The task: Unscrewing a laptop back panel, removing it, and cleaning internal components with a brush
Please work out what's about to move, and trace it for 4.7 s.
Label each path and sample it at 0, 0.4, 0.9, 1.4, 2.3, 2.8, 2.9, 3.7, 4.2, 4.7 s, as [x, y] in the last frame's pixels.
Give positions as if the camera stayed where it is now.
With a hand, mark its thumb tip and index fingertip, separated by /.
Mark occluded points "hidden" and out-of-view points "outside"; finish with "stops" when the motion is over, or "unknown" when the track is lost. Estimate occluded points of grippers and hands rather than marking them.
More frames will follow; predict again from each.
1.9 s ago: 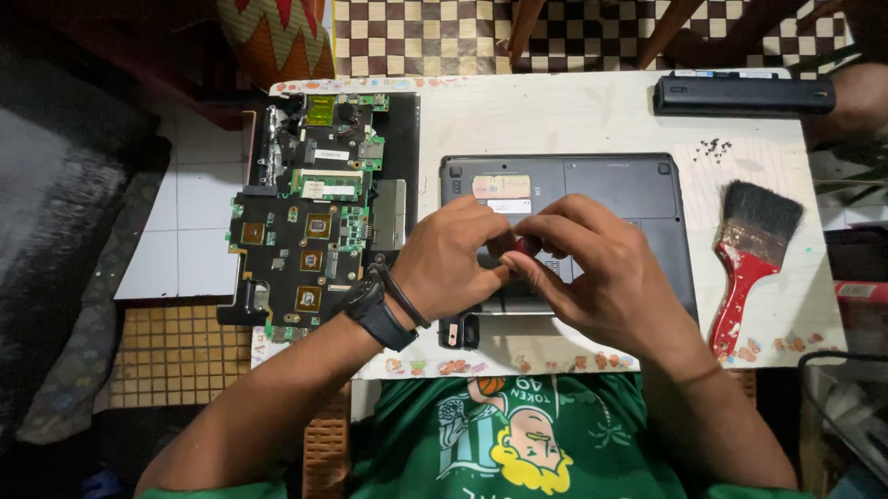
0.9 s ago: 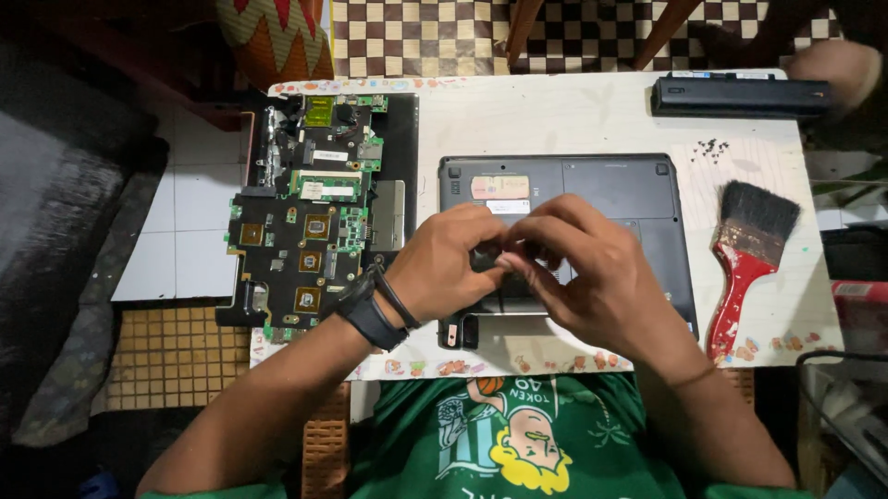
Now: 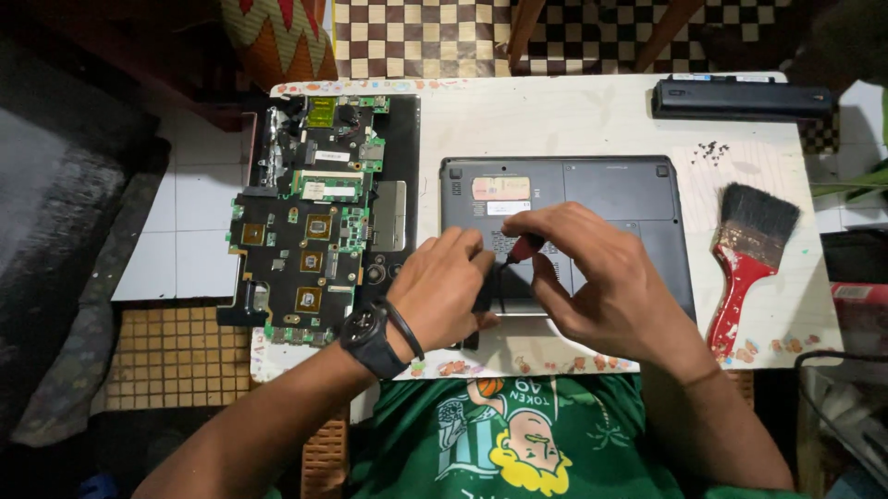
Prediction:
red and black screwdriver: [520, 251] [514, 254] [509, 256] [531, 254] [545, 257] [543, 262] [544, 262] [581, 253] hidden hidden
small gray laptop cover panel: [511, 287] [511, 287] [511, 287] [511, 287] [511, 287] [511, 287] [511, 287] [510, 280] [586, 209] [625, 133]
left hand: [497, 318]/[483, 267] [501, 318]/[482, 262] [498, 319]/[484, 264] [499, 319]/[488, 264] [497, 268]/[491, 273] [485, 275]/[489, 273] [486, 275]/[489, 274] [490, 275]/[495, 270] [510, 260]/[504, 227] [531, 336]/[538, 286]
right hand: [534, 270]/[506, 226] [519, 258]/[499, 222] [508, 269]/[505, 245] [541, 267]/[525, 227] [564, 255]/[552, 228] [563, 259]/[548, 236] [561, 261]/[548, 234] [594, 254]/[557, 245] [621, 208]/[622, 210] [647, 120]/[647, 129]

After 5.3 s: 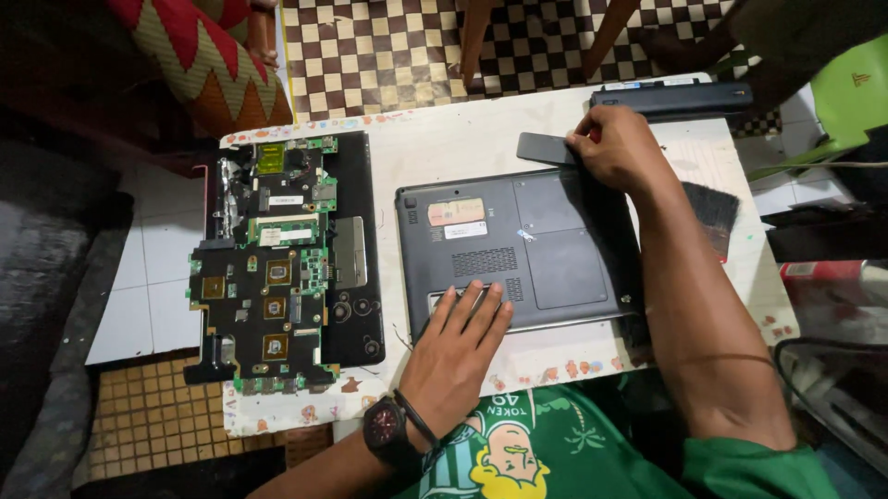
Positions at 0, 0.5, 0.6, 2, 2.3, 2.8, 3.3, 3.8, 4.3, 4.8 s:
red and black screwdriver: [594, 134] [596, 130] [597, 130] hidden hidden hidden hidden [609, 338] [625, 289] [625, 267]
small gray laptop cover panel: [549, 150] [551, 143] [552, 143] [461, 270] [453, 272] [459, 262] [472, 265] [466, 259] [457, 266] [466, 245]
red-handled paintbrush: [712, 244] [712, 244] [712, 244] [699, 261] [713, 248] [539, 321] [551, 329] [550, 332] [565, 267] [569, 239]
left hand: [474, 350]/[511, 305] [470, 356]/[510, 310] [472, 355]/[511, 310] [448, 262]/[466, 245] [437, 264]/[455, 243] [442, 265]/[477, 234] [455, 263]/[492, 240] [452, 254]/[477, 232] [452, 245]/[476, 224] [458, 216]/[483, 201]
right hand: [568, 138]/[576, 144] [571, 134]/[581, 142] [573, 135]/[582, 142] [688, 275]/[722, 268] [685, 276]/[716, 247] [563, 349]/[536, 310] [574, 350]/[540, 306] [579, 353]/[544, 311] [594, 298]/[583, 253] [594, 274]/[586, 233]

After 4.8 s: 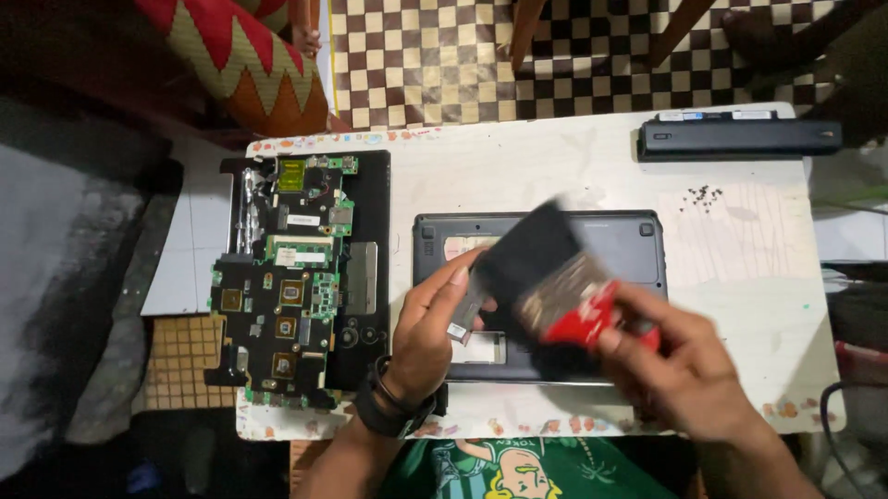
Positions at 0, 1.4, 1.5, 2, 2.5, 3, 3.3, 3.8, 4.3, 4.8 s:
red and black screwdriver: [642, 334] [626, 372] [616, 380] [619, 404] [654, 377] [640, 420] hidden hidden hidden hidden
small gray laptop cover panel: [469, 302] [457, 310] [468, 289] [490, 297] [479, 313] [467, 315] [480, 311] [491, 310] [488, 308] [472, 318]
red-handled paintbrush: [579, 310] [559, 351] [553, 367] [554, 391] [593, 339] [575, 381] [619, 360] [597, 406] [563, 391] [571, 376]
left hand: [462, 274]/[494, 253] [454, 283]/[487, 258] [454, 287]/[492, 269] [469, 291]/[513, 271] [469, 290]/[492, 264] [448, 280]/[500, 262] [464, 283]/[506, 263] [471, 289]/[516, 272] [470, 287]/[511, 267] [441, 304]/[497, 280]
right hand: [607, 338]/[607, 287] [592, 382]/[576, 317] [588, 399]/[571, 339] [586, 419]/[561, 358] [617, 380]/[662, 267] [606, 442]/[591, 381] [639, 378]/[644, 331] [603, 441]/[592, 398] [589, 423]/[564, 389] [591, 415]/[575, 380]

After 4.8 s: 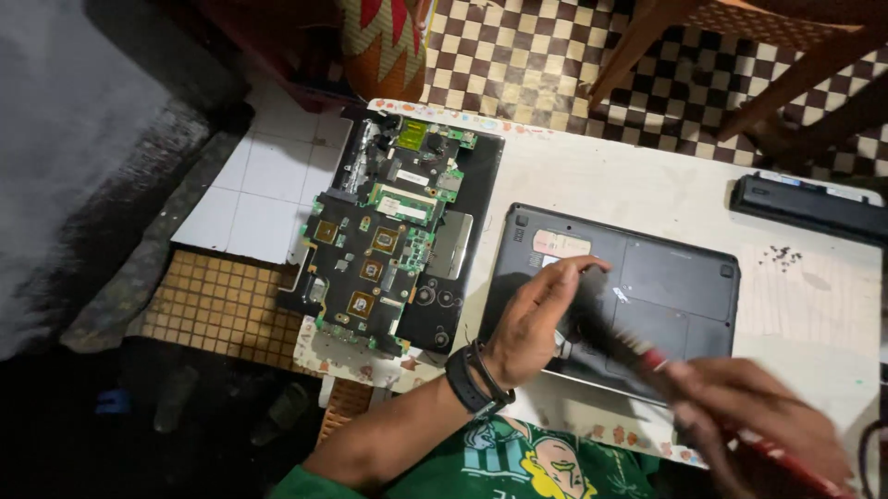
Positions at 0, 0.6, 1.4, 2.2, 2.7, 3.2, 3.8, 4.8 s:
small gray laptop cover panel: [583, 297] [577, 295] [580, 293] [569, 299] [566, 297] [548, 289] [547, 291] [572, 319]
red-handled paintbrush: [666, 371] [682, 389] [717, 382] [699, 386] [706, 387] [731, 379] [695, 332] [663, 339]
left hand: [566, 274]/[607, 271] [548, 251]/[603, 271] [553, 243]/[610, 268] [540, 249]/[604, 273] [537, 245]/[602, 273] [510, 243]/[578, 252] [516, 250]/[585, 243] [538, 274]/[617, 278]
right hand: [678, 411]/[672, 374] [661, 421]/[653, 375] [673, 406]/[664, 365] [667, 402]/[657, 367] [678, 395]/[663, 368] [718, 388]/[722, 350] [689, 372]/[664, 323] [658, 405]/[637, 349]

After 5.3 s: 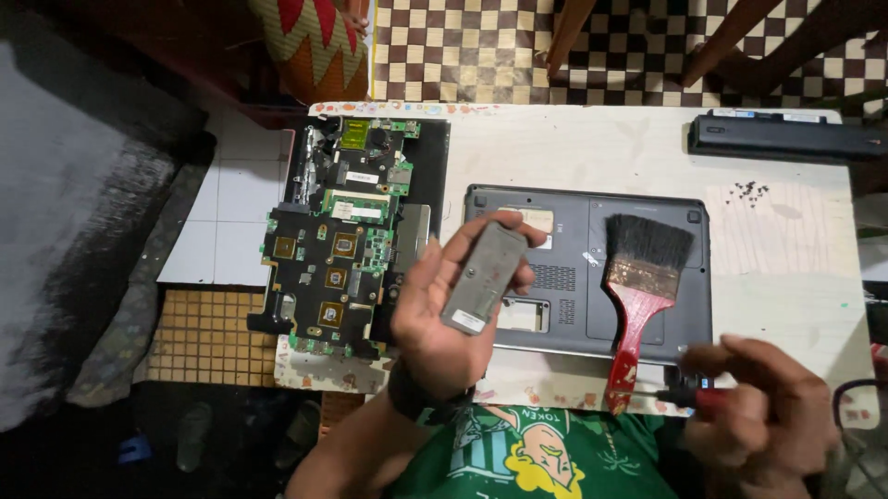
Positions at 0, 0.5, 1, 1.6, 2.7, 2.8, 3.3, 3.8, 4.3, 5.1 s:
red and black screwdriver: [691, 398] [662, 370] [661, 360] [642, 361] [644, 320] [671, 286] [658, 307] [675, 301] [624, 324] [614, 337]
small gray laptop cover panel: [484, 277] [543, 319] [550, 327] [549, 323] [554, 268] [559, 248] [579, 214] [582, 221] [580, 227] [587, 228]
left hand: [430, 250]/[516, 223] [495, 287]/[588, 265] [502, 295]/[601, 276] [501, 287]/[600, 273] [497, 203]/[614, 213] [501, 189]/[617, 195] [523, 146]/[644, 160] [525, 152]/[649, 167] [525, 158]/[645, 173] [515, 148]/[655, 176]
right hand: [713, 401]/[729, 343] [680, 405]/[687, 363] [681, 400]/[683, 348] [668, 400]/[669, 346] [669, 348]/[670, 310] [696, 310]/[704, 279] [679, 343]/[687, 300] [703, 323]/[707, 292] [645, 346]/[647, 312] [636, 364]/[639, 333]

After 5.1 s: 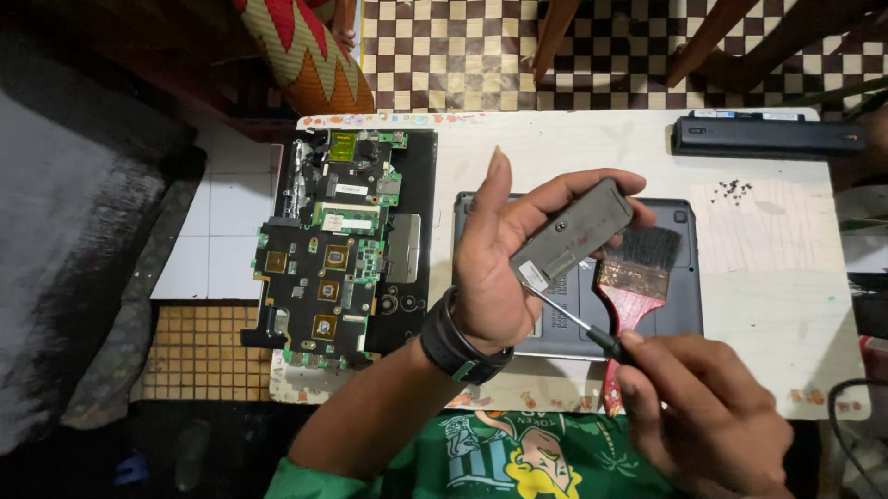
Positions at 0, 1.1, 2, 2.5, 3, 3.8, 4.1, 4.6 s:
red and black screwdriver: [605, 341] [601, 328] [658, 290] [655, 296] [674, 281] [676, 306] [656, 329] [662, 318]
small gray laptop cover panel: [572, 236] [587, 252] [582, 254] [582, 257] [581, 255] [570, 249] stops
left hand: [499, 159]/[636, 184] [525, 181]/[653, 214] [525, 183]/[645, 208] [524, 185]/[645, 211] [521, 186]/[642, 210] [503, 181]/[631, 204] [497, 177]/[632, 199] [502, 175]/[632, 196]
right hand: [628, 367]/[629, 336] [628, 356]/[625, 318] [692, 316]/[691, 287] [681, 321]/[684, 290] [702, 302]/[710, 274] [704, 325]/[706, 297] [680, 359]/[688, 327] [691, 339]/[688, 315]

